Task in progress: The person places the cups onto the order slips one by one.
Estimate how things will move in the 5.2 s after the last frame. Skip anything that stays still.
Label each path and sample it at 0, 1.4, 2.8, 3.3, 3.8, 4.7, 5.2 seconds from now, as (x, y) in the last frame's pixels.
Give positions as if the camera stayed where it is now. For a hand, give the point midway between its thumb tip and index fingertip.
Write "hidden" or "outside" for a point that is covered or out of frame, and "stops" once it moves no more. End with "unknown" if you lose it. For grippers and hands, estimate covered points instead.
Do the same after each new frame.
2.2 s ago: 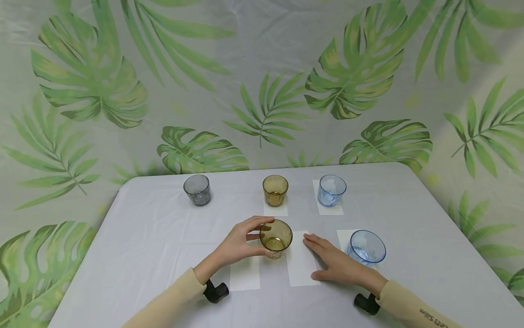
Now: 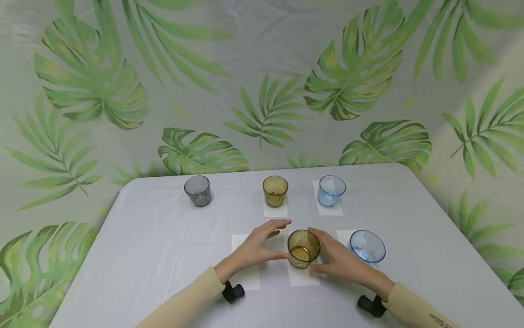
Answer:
left hand: (293, 237) (200, 203) (193, 192) unknown
right hand: (311, 247) (280, 239) (251, 253) (254, 257) (255, 257) unknown

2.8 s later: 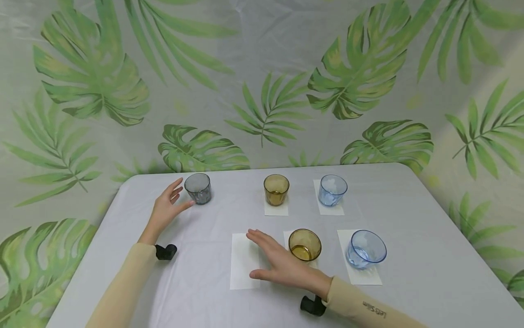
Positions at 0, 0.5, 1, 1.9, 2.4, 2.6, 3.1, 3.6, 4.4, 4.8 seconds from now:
grey glass cup: (198, 189) (198, 189) (198, 189) (199, 190) (200, 192) (202, 193) (208, 198) (216, 207) (231, 225) (236, 233)

